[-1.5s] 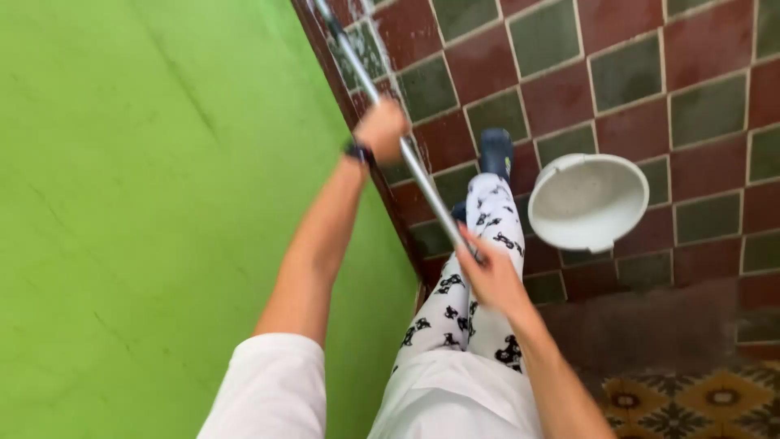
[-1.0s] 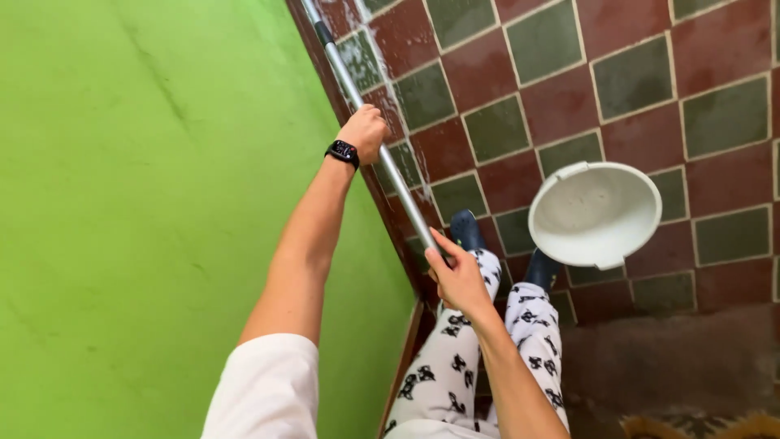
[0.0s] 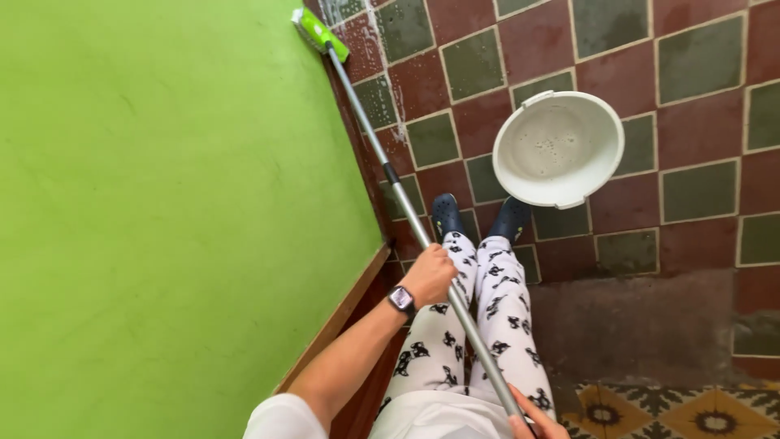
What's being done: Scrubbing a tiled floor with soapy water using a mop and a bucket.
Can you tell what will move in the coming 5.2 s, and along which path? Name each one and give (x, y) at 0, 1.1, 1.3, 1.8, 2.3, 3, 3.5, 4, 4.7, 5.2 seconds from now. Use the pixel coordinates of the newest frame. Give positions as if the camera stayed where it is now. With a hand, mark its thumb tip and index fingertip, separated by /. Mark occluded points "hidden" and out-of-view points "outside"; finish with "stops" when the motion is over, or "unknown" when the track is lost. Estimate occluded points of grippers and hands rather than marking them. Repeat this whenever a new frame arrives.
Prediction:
green scrub mop with long silver handle: (405, 201) (337, 95) (359, 122) outside outside outside (390, 202) (580, 370) outside outside
left hand: (447, 264)/(440, 272) (385, 172)/(378, 178) (402, 202)/(398, 203) outside outside (391, 71)/(391, 70) (444, 241)/(442, 241) (663, 431)/(654, 438) outside outside

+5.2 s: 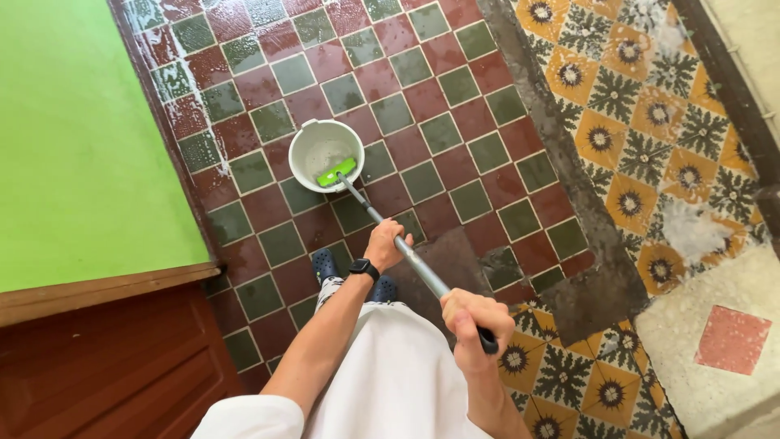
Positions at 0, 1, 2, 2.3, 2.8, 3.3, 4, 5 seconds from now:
green scrub mop with long silver handle: (380, 221) (375, 228) (170, 87) (150, 48) (128, 33) (151, 59) (151, 87) (258, 121)
left hand: (410, 237)/(396, 247) (426, 247)/(413, 262) (248, 146)/(237, 154) (230, 108)/(223, 110) (211, 96)/(198, 103) (225, 119)/(213, 125) (235, 120)/(227, 151) (320, 167)/(313, 172)

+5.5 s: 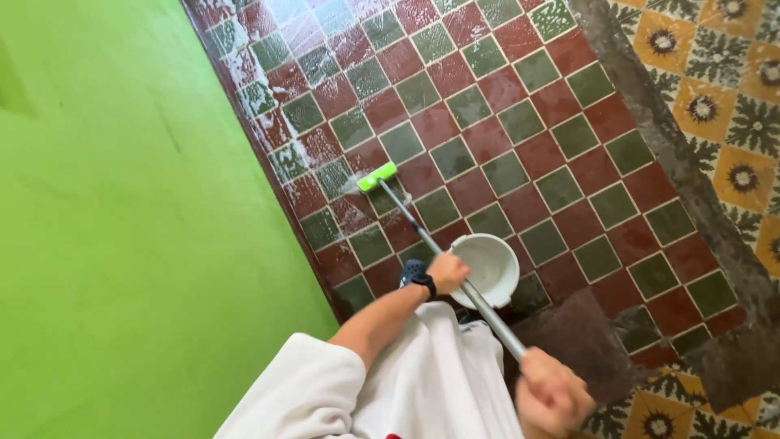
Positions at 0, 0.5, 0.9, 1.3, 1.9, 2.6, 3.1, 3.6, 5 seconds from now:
green scrub mop with long silver handle: (435, 248) (428, 244) (388, 179) (385, 188) (417, 243) (500, 279) (531, 299) (543, 310) (373, 194)
left hand: (469, 267)/(455, 276) (455, 266)/(444, 276) (412, 208)/(403, 217) (392, 212)/(388, 218) (425, 257)/(424, 272) (504, 292)/(502, 307) (539, 316)/(532, 326) (534, 320)/(535, 329) (383, 231)/(381, 245)
right hand: (559, 378)/(530, 385) (535, 425)/(556, 429) (450, 280)/(439, 302) (434, 273)/(427, 290) (536, 352)/(512, 363) (668, 434)/outside outside outside (431, 281)/(429, 301)

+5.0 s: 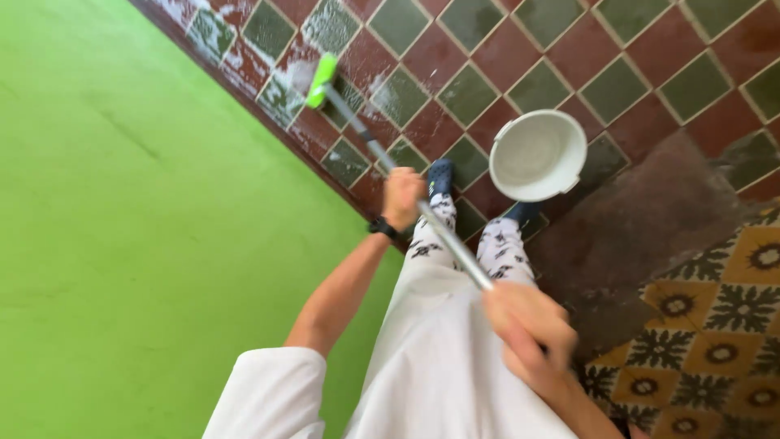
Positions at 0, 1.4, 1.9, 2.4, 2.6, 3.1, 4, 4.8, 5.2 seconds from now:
green scrub mop with long silver handle: (389, 163) (433, 50) (330, 46) (324, 91) (352, 85) (454, 194) (562, 110) (541, 119) (547, 113)
left hand: (416, 183)/(419, 197) (446, 97)/(443, 110) (356, 74)/(362, 94) (353, 118)/(363, 137) (394, 106)/(400, 121) (495, 186)/(498, 195) (624, 126)/(612, 126) (540, 137)/(531, 139) (547, 135)/(540, 133)
right hand: (503, 317)/(505, 334) (520, 220)/(512, 243) (418, 162)/(412, 188) (423, 219)/(420, 238) (539, 198)/(498, 210) (704, 248)/(673, 260) outside outside outside

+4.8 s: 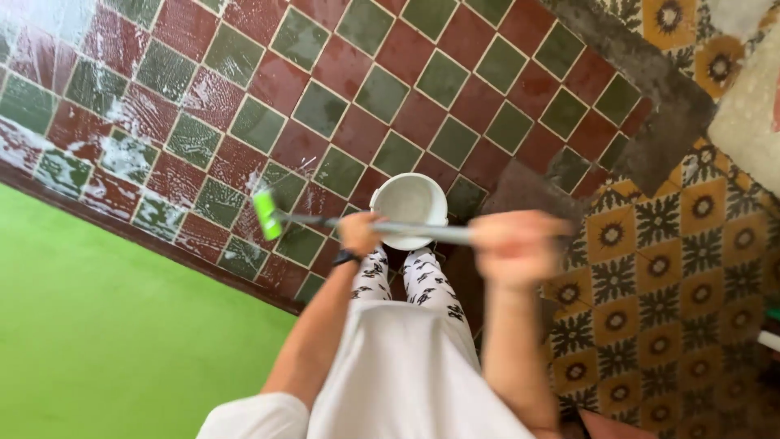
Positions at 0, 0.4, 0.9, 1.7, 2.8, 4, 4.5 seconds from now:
green scrub mop with long silver handle: (361, 224) (365, 218) (316, 231) (315, 182) (406, 195) (331, 219) (254, 241)
left hand: (386, 219)/(380, 221) (391, 216)/(386, 214) (338, 225)/(333, 230) (368, 192)/(365, 191) (454, 198)/(447, 202) (343, 217)/(345, 209) (285, 236)/(282, 237)
right hand: (528, 226)/(503, 254) (548, 255)/(515, 264) (447, 250)/(430, 263) (516, 207)/(508, 228) unknown

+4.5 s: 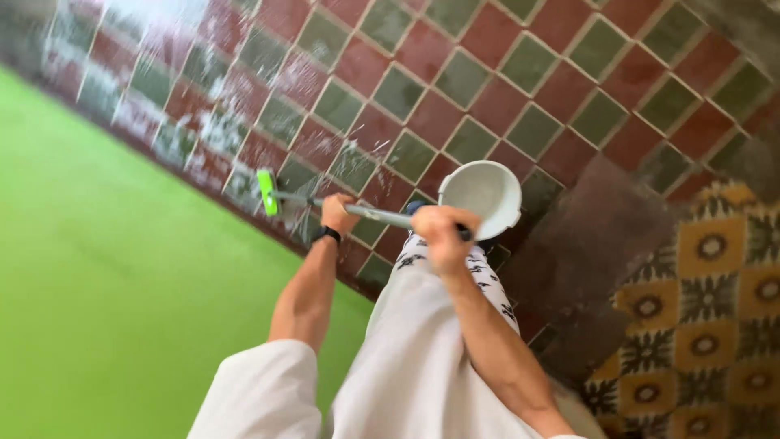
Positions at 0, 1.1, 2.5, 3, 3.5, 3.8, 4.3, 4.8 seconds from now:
green scrub mop with long silver handle: (341, 207) (623, 313) (690, 405) (716, 400) (563, 258) (461, 189) (454, 184) (454, 185)
left hand: (360, 209)/(357, 211) (605, 296)/(604, 293) (618, 348)/(614, 345) (679, 377)/(676, 372) (566, 274)/(562, 270) (470, 214)/(471, 212) (470, 205)/(473, 203) (460, 216)/(455, 218)
right hand: (438, 216)/(440, 241) outside outside outside outside (629, 336)/(611, 349) (608, 319)/(598, 329) (609, 334)/(591, 352)

